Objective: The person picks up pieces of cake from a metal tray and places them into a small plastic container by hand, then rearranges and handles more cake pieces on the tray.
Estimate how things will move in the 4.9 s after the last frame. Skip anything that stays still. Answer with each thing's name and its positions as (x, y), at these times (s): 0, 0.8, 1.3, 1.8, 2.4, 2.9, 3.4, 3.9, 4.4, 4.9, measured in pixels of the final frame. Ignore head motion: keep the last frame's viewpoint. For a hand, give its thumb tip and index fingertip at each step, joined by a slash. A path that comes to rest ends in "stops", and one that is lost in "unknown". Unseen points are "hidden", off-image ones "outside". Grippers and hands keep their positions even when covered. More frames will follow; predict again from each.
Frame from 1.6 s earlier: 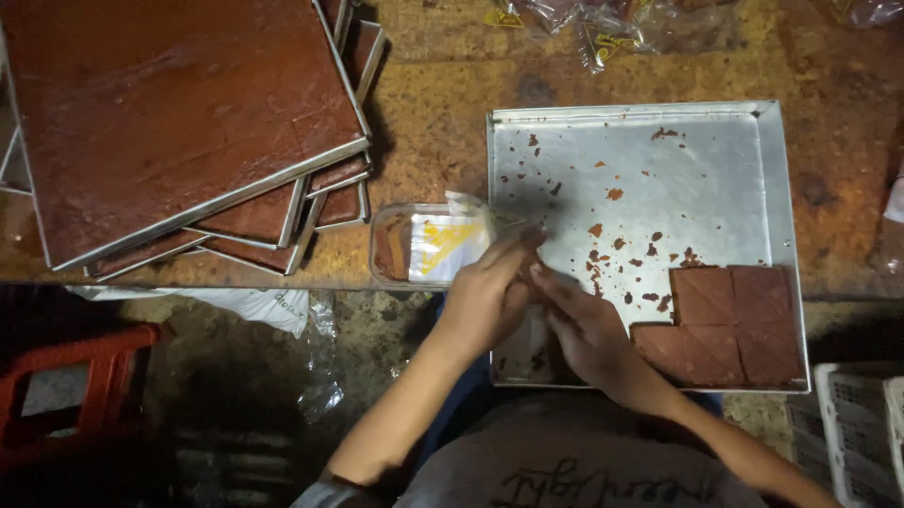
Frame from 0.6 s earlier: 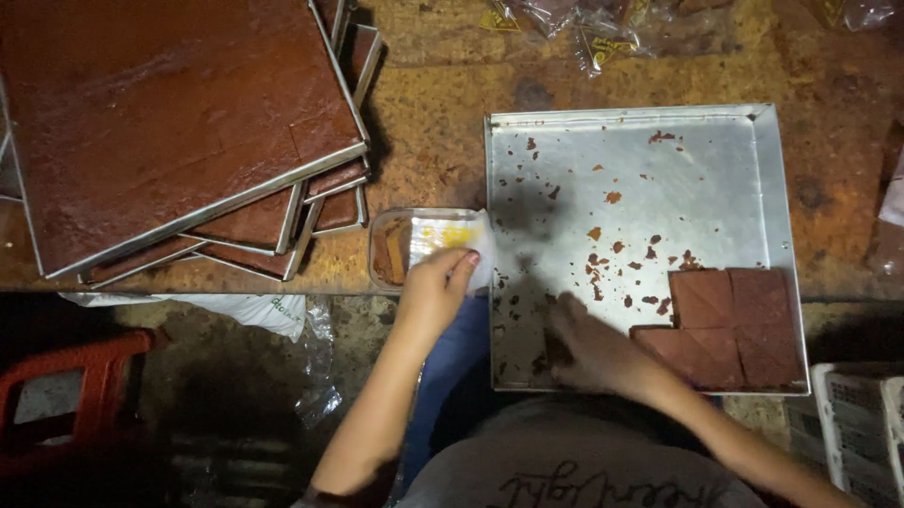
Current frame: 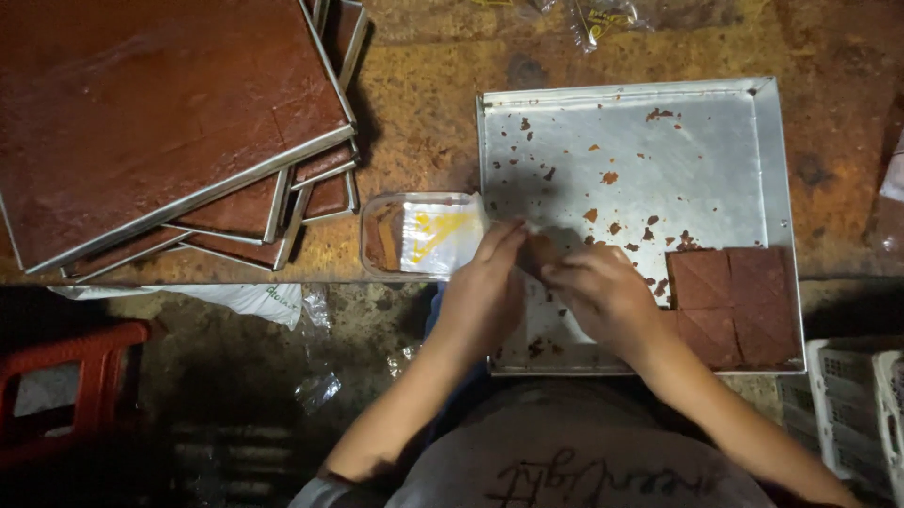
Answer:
triangular cake piece: (768, 341) (757, 343) (752, 344) (738, 337) (601, 304) (619, 240) (511, 257) (518, 260) (567, 266) hidden
triangular cake piece: hidden hidden hidden hidden hidden (587, 327) hidden hidden hidden (605, 311)
clear plastic wrapper: hidden hidden hidden hidden (442, 237) (445, 230) (457, 211) (491, 227) (572, 278) hidden
left hand: (522, 280)/(534, 229) (538, 358)/(560, 348) (536, 361)/(550, 363) (532, 358)/(547, 359) (540, 338)/(549, 316) (467, 252)/(471, 251) (493, 269)/(514, 223) (494, 262)/(522, 226) (524, 282)/(525, 271) (468, 250)/(470, 248)
right hand: (561, 285)/(548, 272) (799, 272)/(802, 229) (761, 312)/(797, 313) (724, 335)/(758, 319) (596, 316)/(602, 290) (636, 257)/(646, 246) (524, 275)/(517, 261) (554, 287)/(536, 268) (595, 284)/(565, 266) (599, 343)/(600, 293)

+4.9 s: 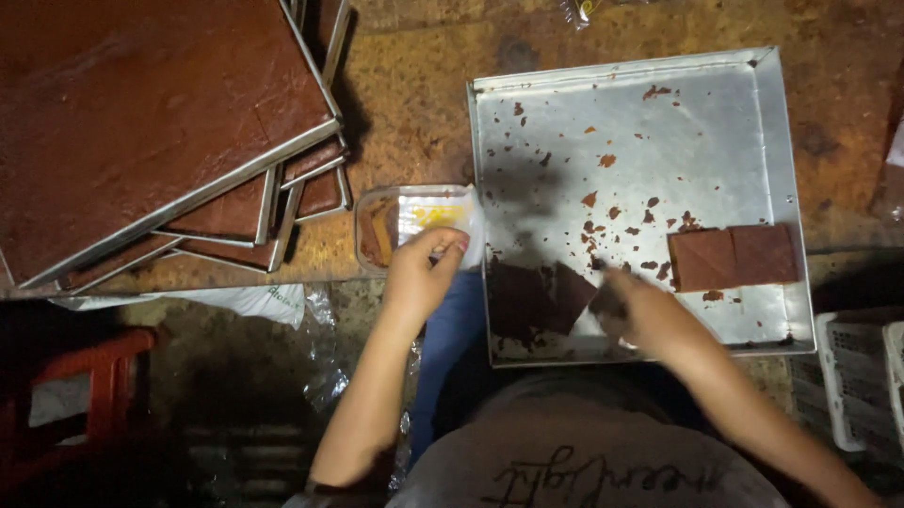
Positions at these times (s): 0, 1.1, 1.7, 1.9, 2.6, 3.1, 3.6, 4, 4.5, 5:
triangular cake piece: (607, 299) (522, 276) hidden hidden hidden hidden hidden hidden hidden hidden
triangular cake piece: (569, 294) hidden (571, 294) (573, 259) (590, 229) hidden hidden hidden hidden hidden
triangular cake piece: (542, 310) (542, 310) (542, 310) (542, 310) (542, 310) (549, 236) (511, 237) (561, 213) hidden hidden
triangular cake piece: (511, 285) (511, 285) (511, 285) (511, 285) (511, 285) (511, 285) (511, 285) (511, 285) (513, 235) (557, 14)
clear plastic wrapper: (441, 222) (519, 267) hidden hidden hidden hidden hidden hidden hidden hidden
clear plastic wrapper: hidden (435, 234) (437, 225) (439, 221) (567, 221) hidden hidden hidden hidden hidden
clear plastic wrapper: hidden hidden hidden hidden (437, 227) (441, 225) (508, 234) (551, 221) hidden hidden
clear plastic wrapper: hidden hidden hidden hidden hidden hidden (436, 236) (436, 223) (445, 225) (543, 34)
left hand: (464, 245)/(467, 242) (565, 343)/(597, 306) (449, 252)/(451, 246) (463, 254)/(476, 225) (481, 254)/(474, 256) (485, 260)/(499, 220) (561, 305)/(580, 275) (478, 258)/(477, 253) (476, 249)/(492, 214) (475, 253)/(471, 229)
right hand: (603, 332)/(602, 281) (557, 256)/(565, 248) (580, 317)/(576, 283) (561, 287)/(579, 260) (579, 228)/(577, 227) (573, 260)/(571, 239) (544, 283)/(515, 229) (558, 232)/(547, 185) (534, 251)/(520, 238) (606, 196)/(574, 165)

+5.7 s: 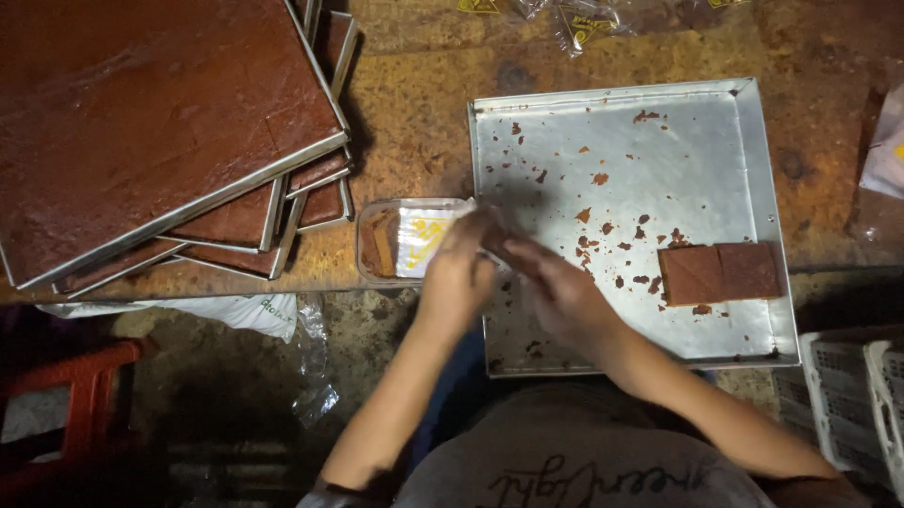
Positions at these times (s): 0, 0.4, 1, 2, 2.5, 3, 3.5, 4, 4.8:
triangular cake piece: (506, 246) (596, 160) hidden hidden hidden hidden hidden hidden hidden
triangular cake piece: (751, 270) (751, 270) (742, 276) (567, 238) (615, 139) hidden hidden hidden hidden
triangular cake piece: hidden hidden hidden (591, 255) (564, 253) (570, 226) (574, 250) hidden hidden
triangular cake piece: hidden hidden hidden hidden (519, 250) (519, 250) (519, 250) (522, 229) hidden
triangular cake piece: (684, 282) (681, 284) (678, 286) (596, 304) (589, 301) stops
clear plastic wrapper: (459, 229) (596, 183) hidden hidden hidden hidden hidden hidden hidden
clear plastic wrapper: hidden (432, 238) (439, 235) (524, 213) (620, 152) hidden hidden hidden hidden
clear plastic wrapper: hidden hidden hidden hidden (436, 235) (438, 234) (577, 247) hidden hidden
left hand: (484, 255)/(496, 213) (489, 260)/(473, 220) (465, 242)/(465, 261) (546, 267)/(575, 219) (487, 245)/(478, 223) (472, 260)/(472, 253) (531, 273)/(537, 258) (467, 249)/(472, 242) (451, 277)/(461, 280)
right hand: (518, 277)/(510, 249) (638, 255)/(640, 190) (724, 317)/(717, 247) (586, 263)/(598, 232) (653, 201)/(660, 142) (584, 229)/(575, 214) (585, 240)/(578, 225) (527, 244)/(540, 198) (672, 189)/(656, 186)

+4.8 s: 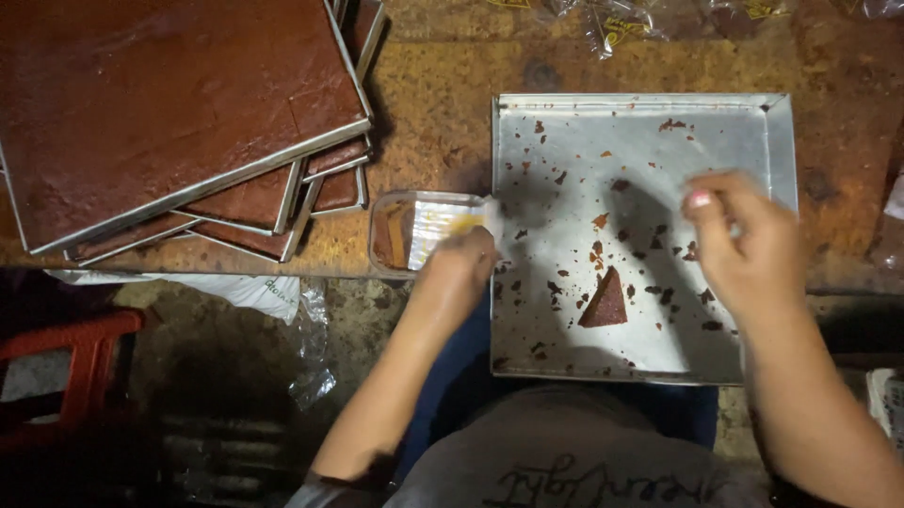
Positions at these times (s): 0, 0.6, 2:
metal baking tray full of scored cake: (169, 79) (169, 79) (314, 159)
triangular cake piece: (606, 303) (531, 245) hidden
clear plastic wrapper: (455, 229) (500, 221) hidden
left hand: (465, 271)/(476, 275) (525, 265)/(536, 226) (390, 360)/(366, 309)
right hand: (701, 199)/(683, 195) (540, 272)/(532, 249) (591, 206)/(559, 194)

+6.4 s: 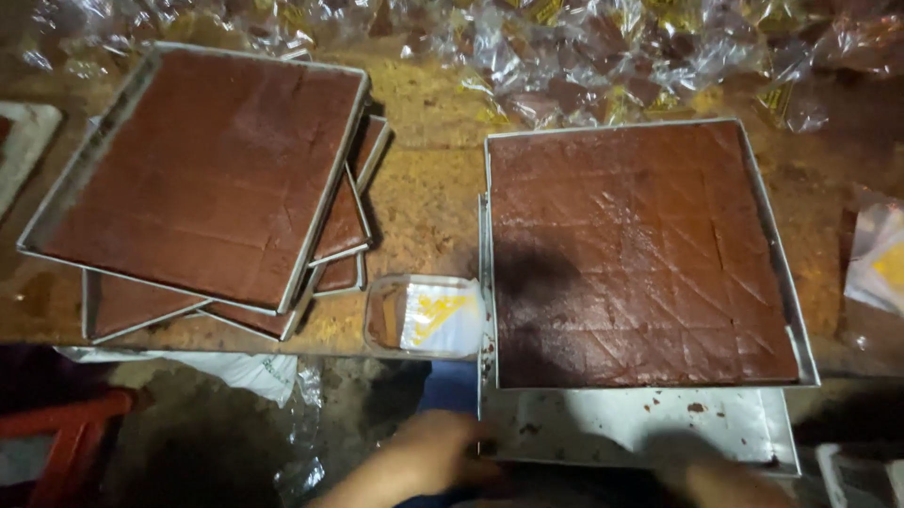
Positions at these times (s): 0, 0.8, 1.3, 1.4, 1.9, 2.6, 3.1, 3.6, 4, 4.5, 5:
triangular cake piece: hidden hidden (512, 413) (513, 410) (533, 348) hidden hidden hidden hidden hidden hidden
triangular cake piece: hidden hidden hidden hidden hidden (511, 368) (502, 309) (543, 270) hidden hidden hidden
triangular cake piece: hidden hidden hidden hidden hidden hidden hidden hidden (520, 339) (538, 295) (556, 235)
clear plastic wrapper: hidden hidden hidden hidden hidden (451, 311) (466, 313) (541, 279) hidden hidden hidden
clear plastic wrapper: hidden hidden hidden hidden hidden hidden hidden (446, 312) (448, 312) (451, 315) (565, 256)
left hand: (494, 477)/(490, 460) (477, 343)/(454, 332) (466, 339)/(468, 333) (467, 344)/(467, 337) (474, 346)/(488, 315) (488, 334)/(480, 336) (485, 338)/(499, 298) (479, 338)/(478, 330) (471, 326)/(464, 323) (480, 341)/(484, 297) (491, 330)/(490, 312)

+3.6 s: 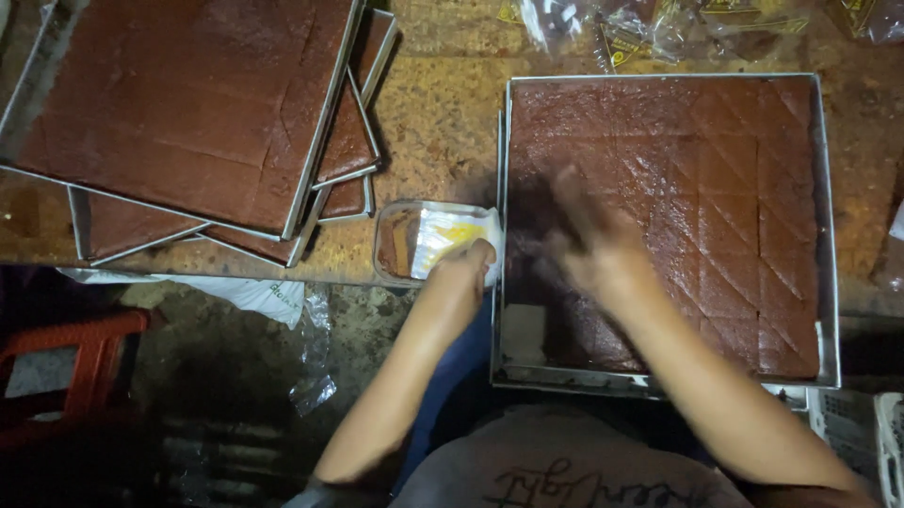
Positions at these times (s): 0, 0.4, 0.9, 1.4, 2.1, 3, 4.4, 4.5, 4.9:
triangular cake piece: hidden (534, 269) (560, 223) (586, 155) hidden hidden hidden hidden hidden
triangular cake piece: hidden hidden hidden hidden hidden hidden (488, 241) (490, 239) (559, 140)
clear plastic wrapper: (458, 240) (460, 239) (464, 242) (594, 179) hidden hidden hidden hidden hidden
clear plastic wrapper: hidden hidden hidden (452, 245) (476, 238) hidden hidden hidden hidden
clear plastic wrapper: hidden hidden hidden hidden hidden hidden (457, 211) (469, 223) (557, 150)
left hand: (492, 267)/(491, 259) (484, 255)/(477, 251) (495, 270)/(500, 224) (507, 259)/(506, 240) (497, 262)/(512, 223) (499, 267)/(492, 266) (489, 270)/(501, 230) (506, 280)/(525, 247) (484, 252)/(482, 231)
right hand: (556, 249)/(551, 202) (543, 289)/(548, 249) (579, 239)/(582, 220) (589, 234)/(583, 227) (541, 258)/(535, 222) (520, 241)/(528, 184) (538, 296)/(514, 279) (539, 296)/(524, 284) (571, 198)/(567, 183)

